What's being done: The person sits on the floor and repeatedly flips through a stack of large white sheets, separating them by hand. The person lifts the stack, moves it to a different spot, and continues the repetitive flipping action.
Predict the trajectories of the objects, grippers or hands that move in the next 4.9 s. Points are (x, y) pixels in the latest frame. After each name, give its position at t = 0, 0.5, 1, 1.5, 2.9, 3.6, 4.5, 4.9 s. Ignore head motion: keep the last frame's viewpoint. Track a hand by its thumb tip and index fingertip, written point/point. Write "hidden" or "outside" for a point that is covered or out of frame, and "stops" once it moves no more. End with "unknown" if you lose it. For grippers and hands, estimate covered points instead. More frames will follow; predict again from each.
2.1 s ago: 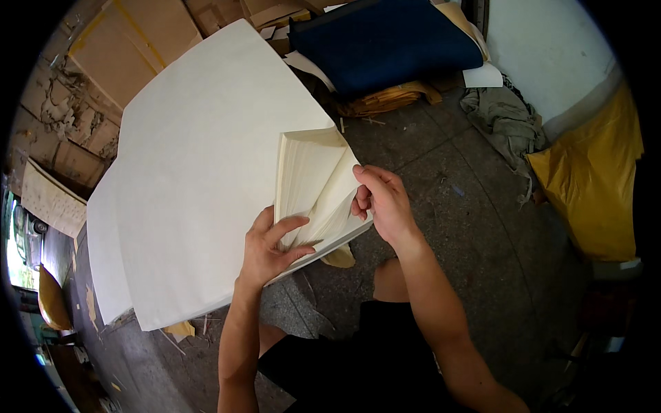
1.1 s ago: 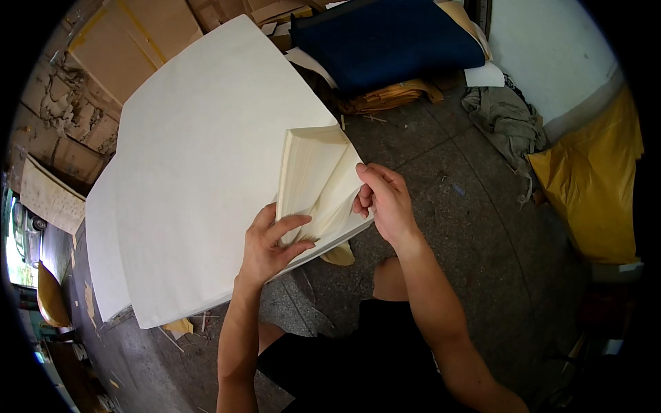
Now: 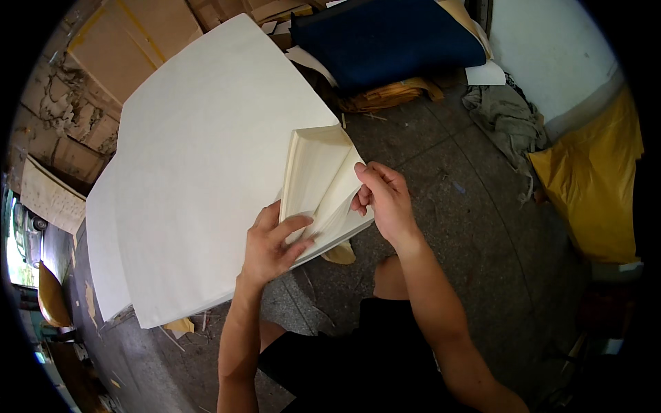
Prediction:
stack of large white paper sheets: (219, 170) (218, 169) (218, 169) (219, 168) (219, 168) (218, 168) (195, 165) (194, 170)
left hand: (306, 242)/(305, 219) (302, 232)/(304, 210) (313, 248)/(307, 217) (314, 246)/(310, 217) (311, 246)/(310, 217) (314, 248)/(311, 217) (331, 288)/(331, 279) (322, 258)/(308, 239)
right hand: (359, 166)/(363, 190) (353, 174)/(361, 195) (362, 166)/(363, 191) (358, 167)/(362, 190) (358, 168)/(361, 191) (362, 167)/(364, 192) (313, 209)/(310, 197) (338, 212)/(333, 201)

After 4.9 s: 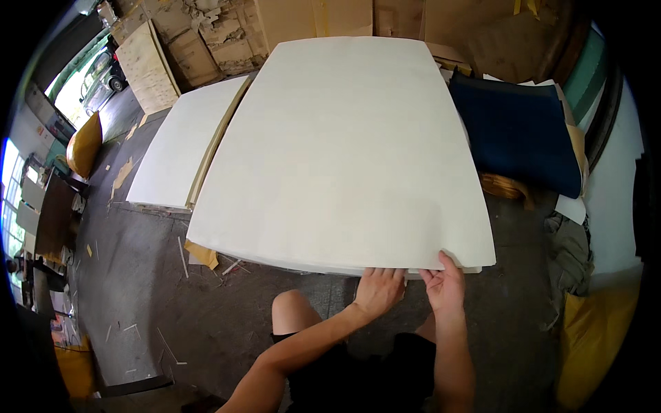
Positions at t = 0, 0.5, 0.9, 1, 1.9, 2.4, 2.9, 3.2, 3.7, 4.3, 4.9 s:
stack of large white paper sheets: (346, 148) (337, 148) (356, 148) (359, 149) (407, 155) (405, 156) (405, 158) (400, 156) (400, 155) (401, 157) (401, 161)
left hand: (400, 282)/(401, 261) (406, 286)/(407, 267) (417, 259)/(413, 247) (420, 255)/(417, 239) (417, 250)/(426, 232) (404, 270)/(428, 235) (405, 269)/(428, 235) (406, 267)/(431, 227) (406, 269)/(436, 221) (401, 248)/(428, 240) (410, 269)/(423, 243)
right hand: (442, 254)/(439, 243) (423, 256)/(416, 249) (475, 272)/(474, 271) (480, 267)/(482, 271) (478, 231)/(467, 238) (478, 231)/(466, 238) (482, 238)/(474, 256) (474, 245)/(474, 263) (482, 239)/(474, 254) (470, 236)/(468, 252) (478, 232)/(470, 249)

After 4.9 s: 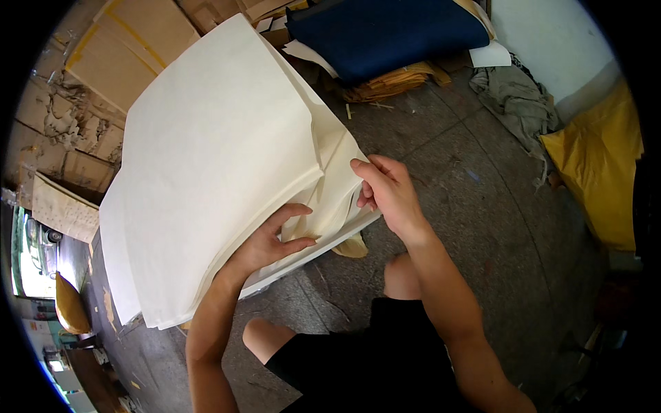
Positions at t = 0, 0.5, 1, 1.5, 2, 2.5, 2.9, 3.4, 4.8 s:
left hand: (314, 245)/(308, 212) (297, 226)/(303, 197) (314, 245)/(308, 216) (310, 240)/(310, 213) (299, 228)/(306, 205) (312, 240)/(313, 209) (316, 246)/(314, 213) (302, 230)/(307, 205) (313, 237)/(314, 205)

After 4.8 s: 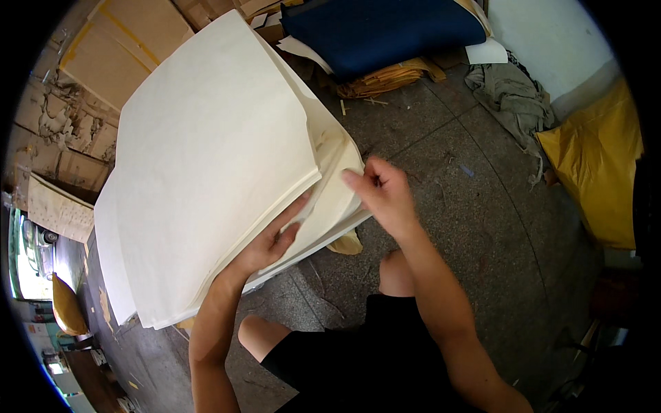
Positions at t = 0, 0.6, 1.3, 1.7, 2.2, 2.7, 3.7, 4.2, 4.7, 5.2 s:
left hand: (306, 235)/(307, 202) (312, 246)/(309, 213) (313, 247)/(310, 210) (313, 249)/(308, 213) (300, 233)/(306, 206) (312, 248)/(308, 213) (308, 239)/(310, 207) (290, 226)/(301, 210) (308, 239)/(303, 207) (301, 229)/(306, 200)
right hand: (352, 168)/(363, 188) (359, 162)/(364, 185) (356, 159)/(365, 182) (357, 162)/(368, 183) (364, 166)/(372, 188) (353, 162)/(367, 184) (367, 160)/(374, 186) (355, 163)/(365, 184) stops

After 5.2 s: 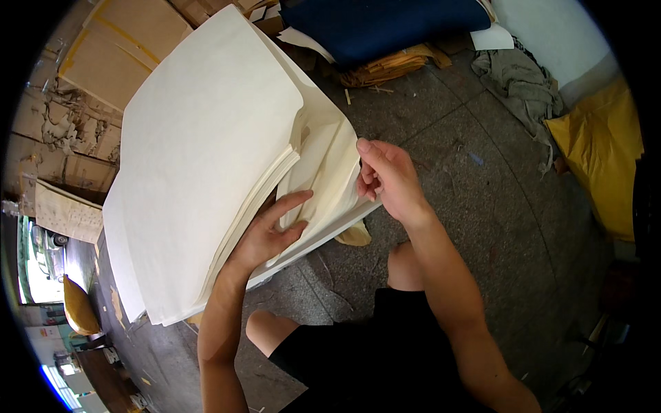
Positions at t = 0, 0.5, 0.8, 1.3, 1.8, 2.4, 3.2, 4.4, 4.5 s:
left hand: (303, 222)/(307, 193) (312, 236)/(306, 201) (311, 231)/(308, 198) (309, 230)/(306, 203) (305, 222)/(307, 198) (315, 234)/(310, 201) stops

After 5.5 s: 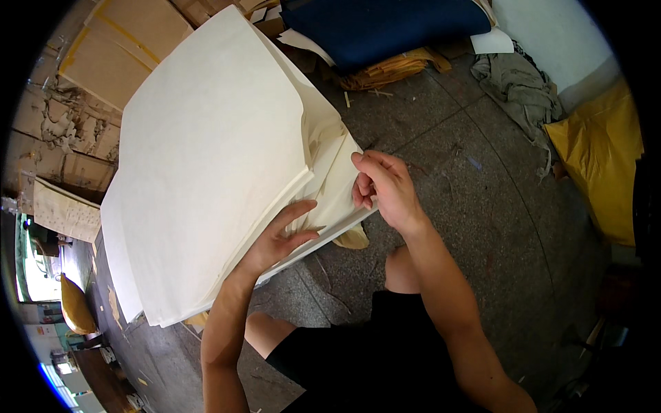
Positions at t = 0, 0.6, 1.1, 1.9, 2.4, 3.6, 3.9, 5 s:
stack of large white paper sheets: (212, 155) (212, 156) (206, 156) (214, 163) (222, 160) (228, 154) stops
left hand: (318, 241)/(312, 206) (309, 233)/(311, 207) (311, 235)/(308, 206) (334, 291)/(327, 267) (319, 256)/(300, 237) (294, 223)/(306, 201) (291, 206)/(298, 191) (297, 223)/(305, 177)
right hand: (358, 156)/(365, 183) (358, 157)/(366, 184) (378, 190)/(395, 183) (304, 221)/(304, 207) (321, 215)/(319, 206) (332, 189)/(357, 184) (342, 176)/(354, 176) (343, 167)/(360, 186)

